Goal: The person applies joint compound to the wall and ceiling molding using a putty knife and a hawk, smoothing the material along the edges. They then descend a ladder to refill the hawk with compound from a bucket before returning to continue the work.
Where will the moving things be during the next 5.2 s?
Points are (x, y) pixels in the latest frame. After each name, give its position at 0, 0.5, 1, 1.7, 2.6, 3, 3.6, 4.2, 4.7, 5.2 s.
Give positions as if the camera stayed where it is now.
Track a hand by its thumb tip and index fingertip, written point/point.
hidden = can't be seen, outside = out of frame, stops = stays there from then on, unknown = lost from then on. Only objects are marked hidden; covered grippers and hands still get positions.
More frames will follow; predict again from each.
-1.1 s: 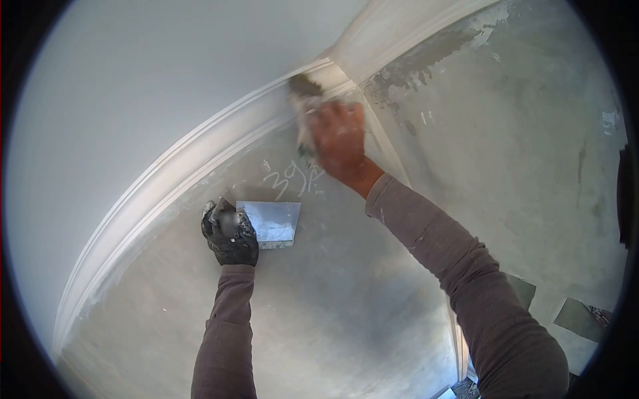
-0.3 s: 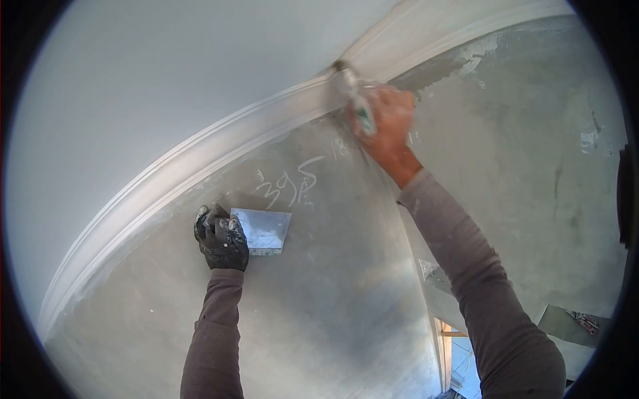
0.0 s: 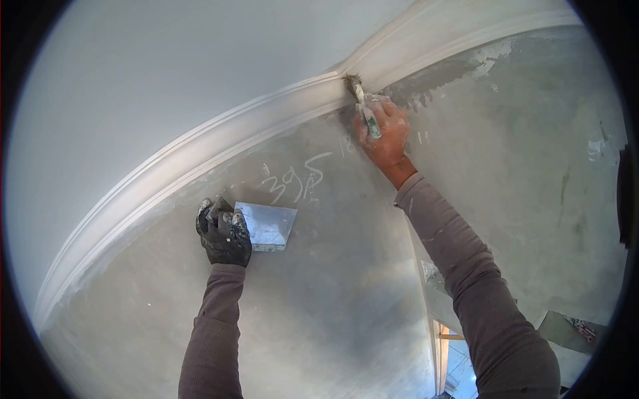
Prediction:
paintbrush with white and green handle: (363, 105) (431, 107) (380, 118) (514, 67) (331, 128) (338, 110) (309, 120) (376, 94) (429, 96) (351, 124)
right hand: (368, 106)/(373, 99) (408, 113)/(417, 104) (381, 125)/(386, 114) (506, 80)/(512, 61) (329, 141)/(331, 134) (334, 122)/(336, 112) (322, 133)/(315, 117) (380, 107)/(379, 94) (399, 110)/(408, 99) (350, 137)/(348, 120)

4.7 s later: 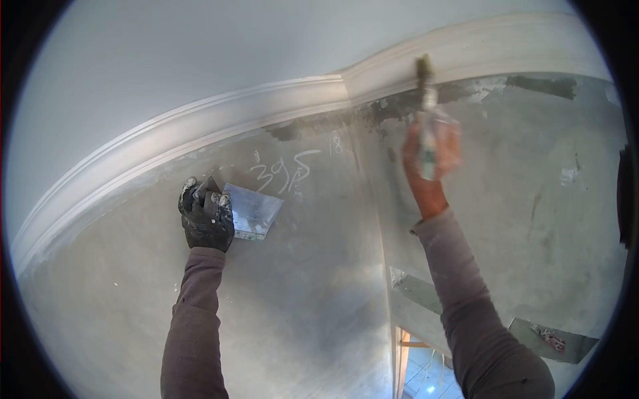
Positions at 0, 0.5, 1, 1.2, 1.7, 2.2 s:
paintbrush with white and green handle: (428, 112) (348, 126) (393, 117) (385, 229) hidden hidden
bunch of flat steel scraper blades: (247, 209) (246, 210) (247, 209) (247, 211) outside outside
right hand: (399, 120)/(409, 111) (344, 138)/(345, 122) (391, 126)/(397, 123) (383, 247)/(389, 237) unknown

